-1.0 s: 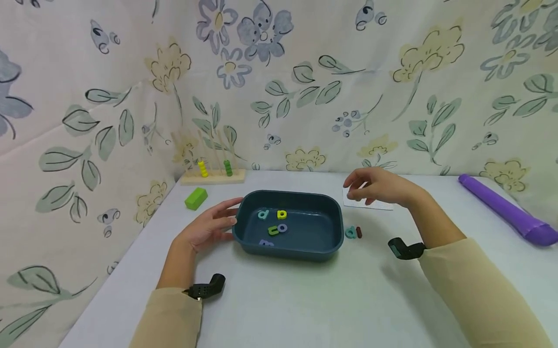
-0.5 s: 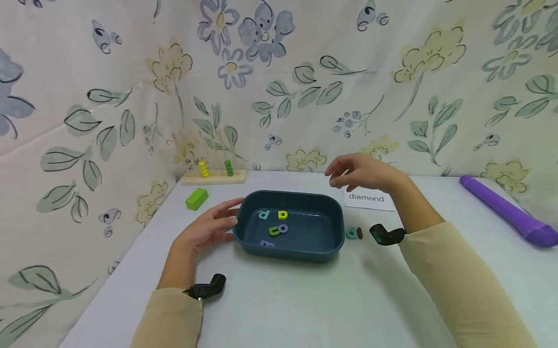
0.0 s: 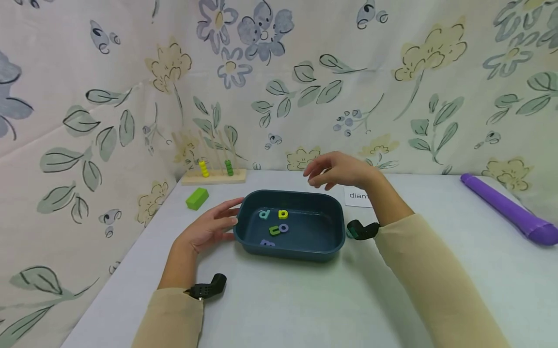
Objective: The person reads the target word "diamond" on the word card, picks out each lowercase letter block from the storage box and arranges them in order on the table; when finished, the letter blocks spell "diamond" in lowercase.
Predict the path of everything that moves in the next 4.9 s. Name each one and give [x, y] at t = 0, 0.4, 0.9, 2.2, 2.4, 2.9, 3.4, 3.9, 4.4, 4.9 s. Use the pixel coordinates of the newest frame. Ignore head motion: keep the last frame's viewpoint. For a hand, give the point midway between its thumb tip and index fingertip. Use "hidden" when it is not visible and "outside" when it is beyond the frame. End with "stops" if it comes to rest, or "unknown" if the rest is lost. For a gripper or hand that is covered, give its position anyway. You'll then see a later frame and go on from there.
yellow letter a block: [283, 214] [283, 214] [283, 214] [284, 217] [284, 218] [279, 216] [279, 210] [280, 204] [282, 192] [291, 181]
right hand: [307, 180] [289, 187] [282, 206] [284, 218] [284, 220] [280, 219] [282, 213] [279, 207] [280, 196] [285, 185]

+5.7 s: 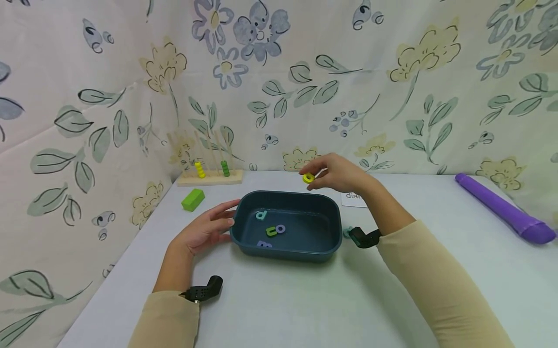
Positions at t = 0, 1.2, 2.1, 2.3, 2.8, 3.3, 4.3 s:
yellow letter a block: [308, 178] [328, 182] [353, 192] [361, 194] [373, 202] [373, 214] [367, 232]
right hand: [303, 181] [325, 186] [351, 196] [358, 199] [369, 206] [369, 218] [365, 238]

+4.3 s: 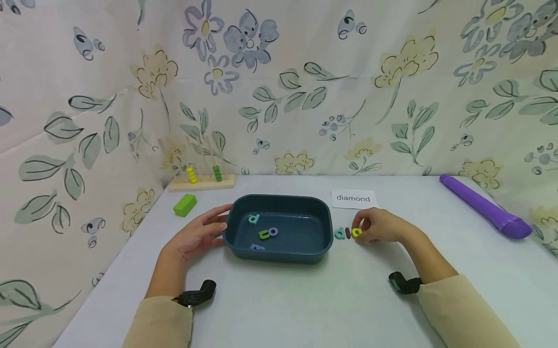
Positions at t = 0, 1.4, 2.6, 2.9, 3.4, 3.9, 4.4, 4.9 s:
right hand: [355, 238] [357, 237] [341, 202] [332, 193] [309, 187] [284, 192] [272, 204] [260, 215]

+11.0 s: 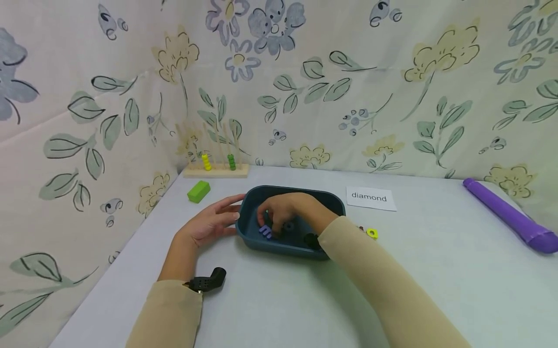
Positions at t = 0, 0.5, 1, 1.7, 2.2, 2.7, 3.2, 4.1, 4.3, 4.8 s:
purple letter m block: [266, 231] [267, 219] [270, 217] [280, 208] [294, 199] [302, 200] [309, 200] [340, 198] [347, 197] [366, 203]
right hand: [267, 233] [267, 221] [270, 217] [277, 206] [297, 196] [304, 197] [312, 202] [342, 200] [349, 198] [372, 204]

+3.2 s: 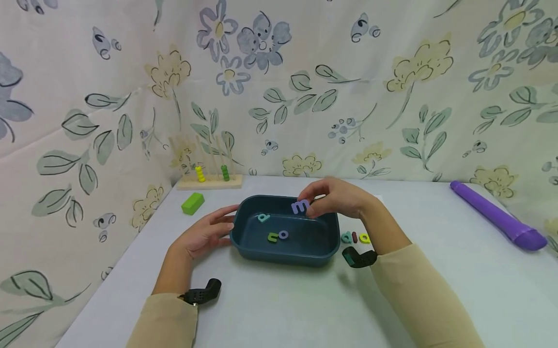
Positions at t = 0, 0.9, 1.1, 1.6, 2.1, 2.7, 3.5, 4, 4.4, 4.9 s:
purple letter m block: [300, 206] [330, 203] [336, 202] [356, 207] [379, 215] [384, 225] [383, 236] stops
right hand: [303, 208] [332, 205] [339, 203] [361, 207] [384, 217] [387, 227] [385, 237] [385, 240] stops

